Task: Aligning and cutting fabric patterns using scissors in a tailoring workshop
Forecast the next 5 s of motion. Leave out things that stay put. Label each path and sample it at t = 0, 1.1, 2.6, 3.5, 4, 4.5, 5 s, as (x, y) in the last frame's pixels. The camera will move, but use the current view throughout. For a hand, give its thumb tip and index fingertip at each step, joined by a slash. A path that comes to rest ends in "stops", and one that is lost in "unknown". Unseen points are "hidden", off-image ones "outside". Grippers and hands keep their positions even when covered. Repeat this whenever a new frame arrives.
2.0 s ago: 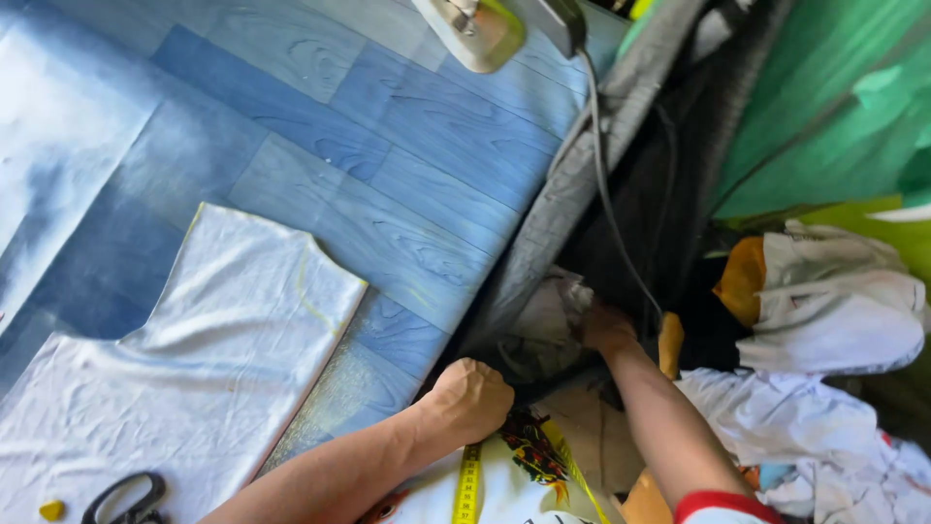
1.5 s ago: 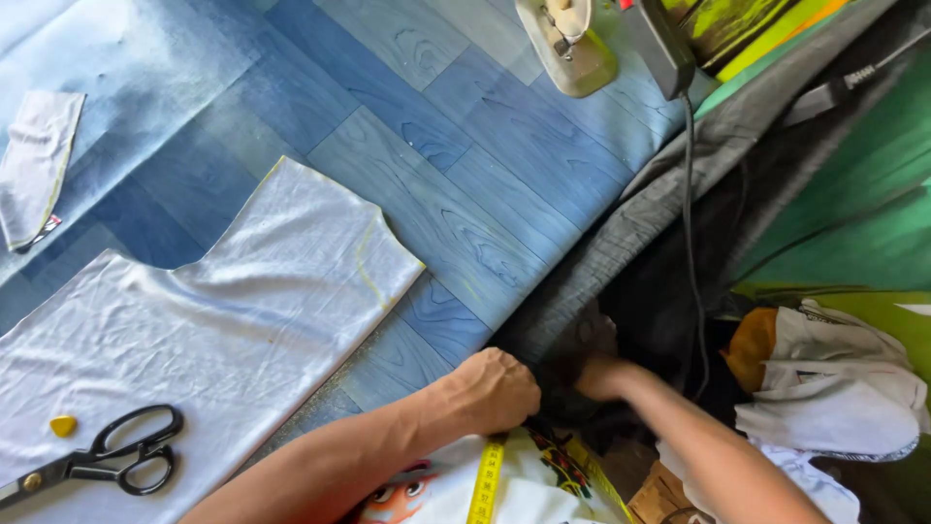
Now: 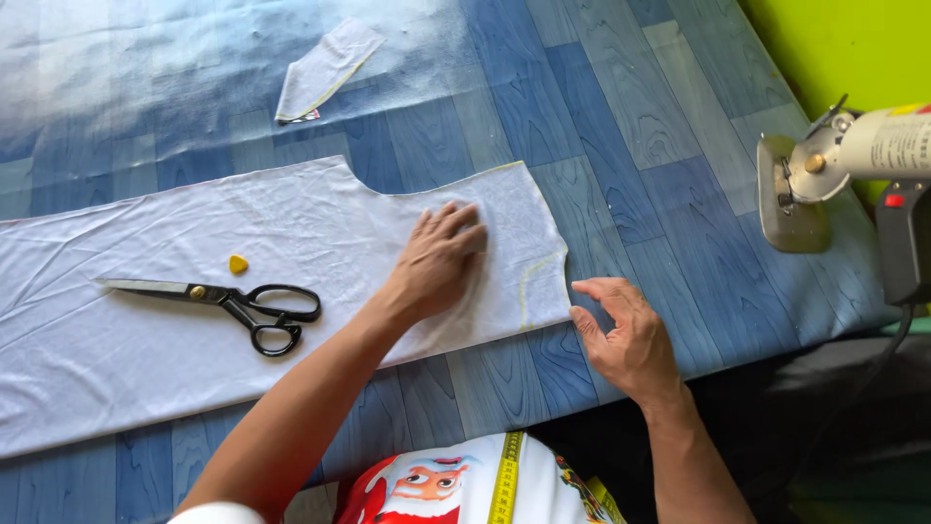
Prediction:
white shirt panels with black geometric print: (335, 269) (331, 246) (331, 272) (343, 275) (337, 281) stops
left hand: (481, 263)/(489, 230) (512, 185)/(510, 179) (252, 264)/(256, 242) (478, 354)/(496, 318) (460, 324)/(461, 331) (457, 329)/(461, 336) (454, 323)/(458, 327)
right hand: (573, 312)/(575, 290) (591, 294)/(592, 281) (501, 314)/(492, 339) (477, 356)/(459, 374) (480, 350)/(462, 355) stops

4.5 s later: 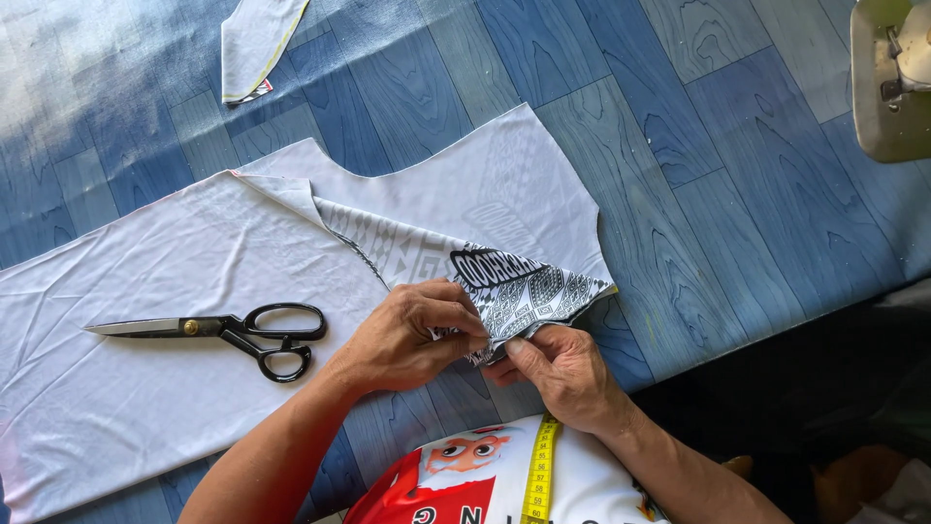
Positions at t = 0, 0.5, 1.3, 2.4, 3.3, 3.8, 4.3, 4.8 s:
white shirt panels with black geometric print: (335, 291) (334, 286) (359, 309) (367, 303) (368, 293) stops
left hand: (478, 339)/(484, 346) (473, 333)/(479, 337) (499, 159)/(511, 175) (509, 119)/(517, 131) (523, 112)/(530, 124) (520, 125)/(527, 123) (515, 109)/(532, 110) (505, 103)/(540, 81)
right hand: (508, 343)/(490, 349) (503, 349)/(493, 350) (502, 362)/(492, 360) (512, 379)/(503, 380) (511, 378)/(494, 367) stops

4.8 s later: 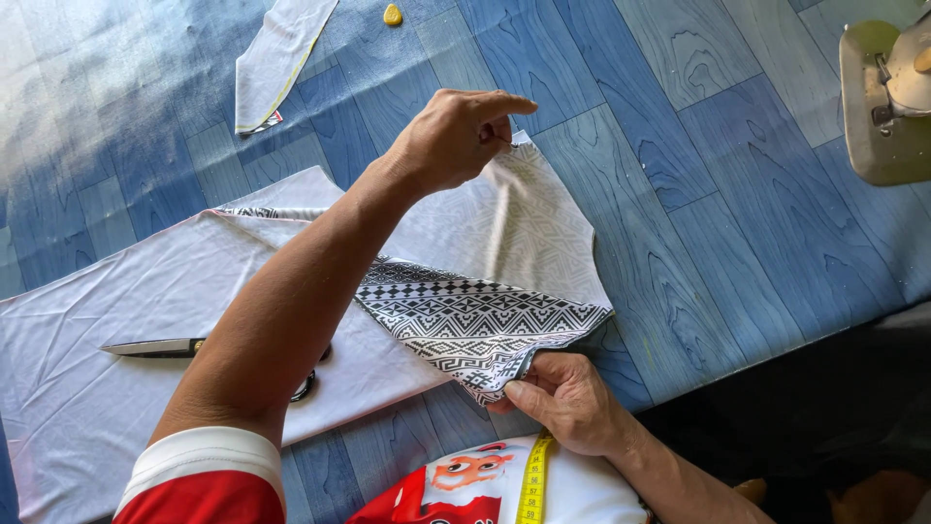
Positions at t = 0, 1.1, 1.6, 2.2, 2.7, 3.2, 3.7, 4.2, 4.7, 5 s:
white shirt panels with black geometric print: (370, 310) (361, 300) (366, 318) (330, 305) (358, 321) (371, 311) (366, 297) stops
left hand: (502, 128)/(534, 107) (498, 148)/(514, 135) (497, 222)/(535, 208) (484, 457)/(502, 445) (471, 202)/(476, 167) (501, 159)/(506, 127) (493, 456)/(537, 369) (572, 280)/(569, 281) (601, 330)/(608, 300) (591, 304)/(591, 308)
right hand: (507, 391)/(492, 382) (507, 389)/(489, 383) (509, 391)/(492, 386) (505, 394)/(496, 395) (514, 428)/(539, 445) (528, 436)/(534, 446) (532, 409)/(568, 429) (535, 434)/(565, 454) (525, 433)/(593, 448) (527, 435)/(591, 453)

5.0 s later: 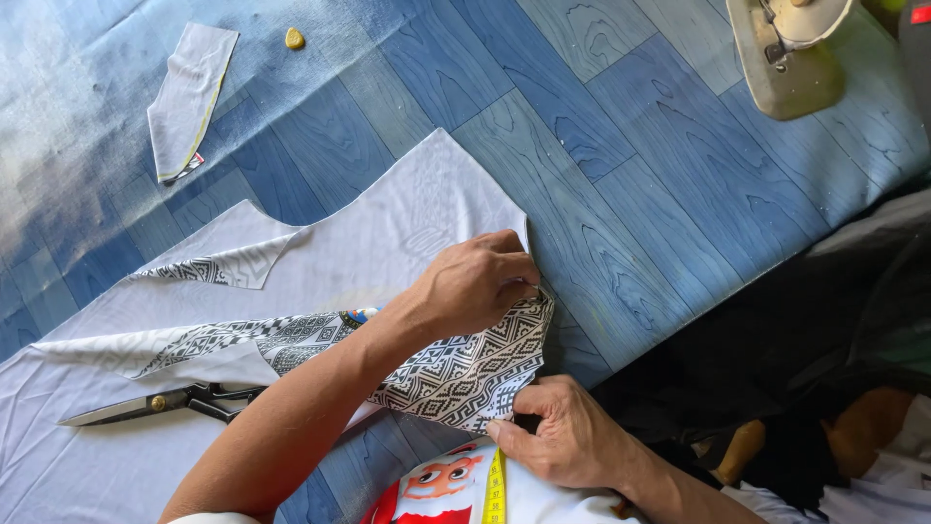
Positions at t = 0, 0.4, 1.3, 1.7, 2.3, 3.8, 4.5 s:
left hand: (531, 286)/(532, 290) (500, 288)/(504, 284) (472, 246)/(462, 228) (466, 271)/(479, 253) (486, 229)/(484, 203) (489, 228)/(480, 230) (479, 235)/(492, 227)

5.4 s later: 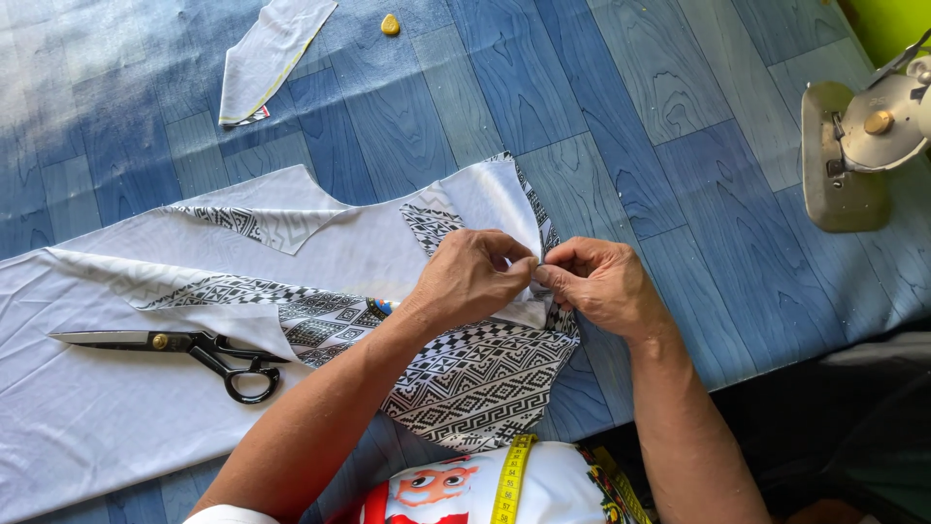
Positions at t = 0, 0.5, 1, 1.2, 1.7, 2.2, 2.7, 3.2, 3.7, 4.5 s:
white shirt panels with black geometric print: (324, 301) (325, 300) (325, 298) (321, 299) (321, 298) (321, 297) (323, 299) (322, 300) (321, 298) (305, 285)
left hand: (533, 264)/(535, 264) (524, 267)/(527, 268) (452, 312)/(454, 317) (455, 318)/(454, 314) (529, 249)/(518, 250) (522, 243)/(525, 251) (516, 259)/(523, 267) (489, 300)/(486, 307) (463, 319)/(465, 316) (455, 275)/(460, 271)

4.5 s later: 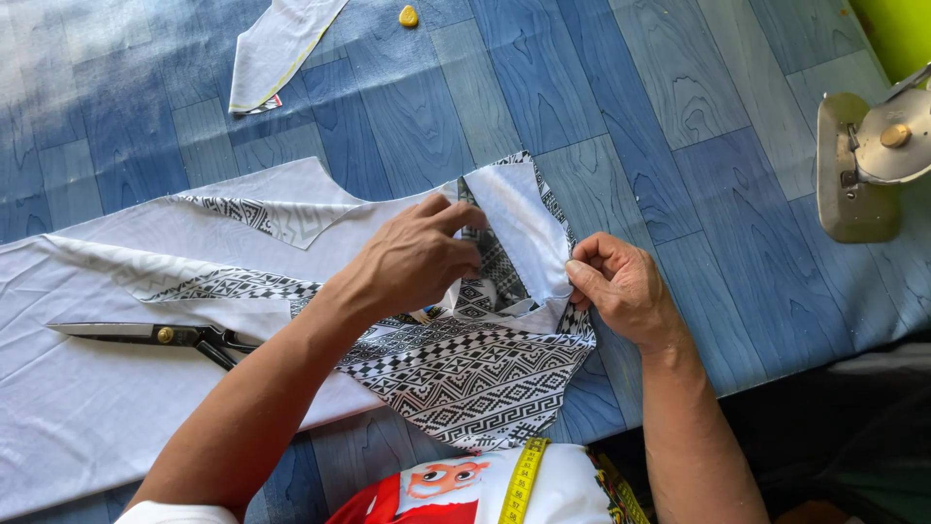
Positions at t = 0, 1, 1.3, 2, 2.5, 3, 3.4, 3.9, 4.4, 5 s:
white shirt panels with black geometric print: (320, 279) (324, 271) (325, 271) (327, 274) (300, 276) (336, 282) (338, 280) (339, 282) (327, 283) (331, 289)
left hand: (473, 273)/(479, 269) (495, 234)/(495, 230) (494, 238)/(496, 230) (434, 280)/(470, 281) (405, 301)/(415, 284) (532, 258)/(550, 241) (550, 253)/(541, 253) (528, 259)/(518, 264) (462, 296)/(454, 301) (496, 294)/(485, 294)

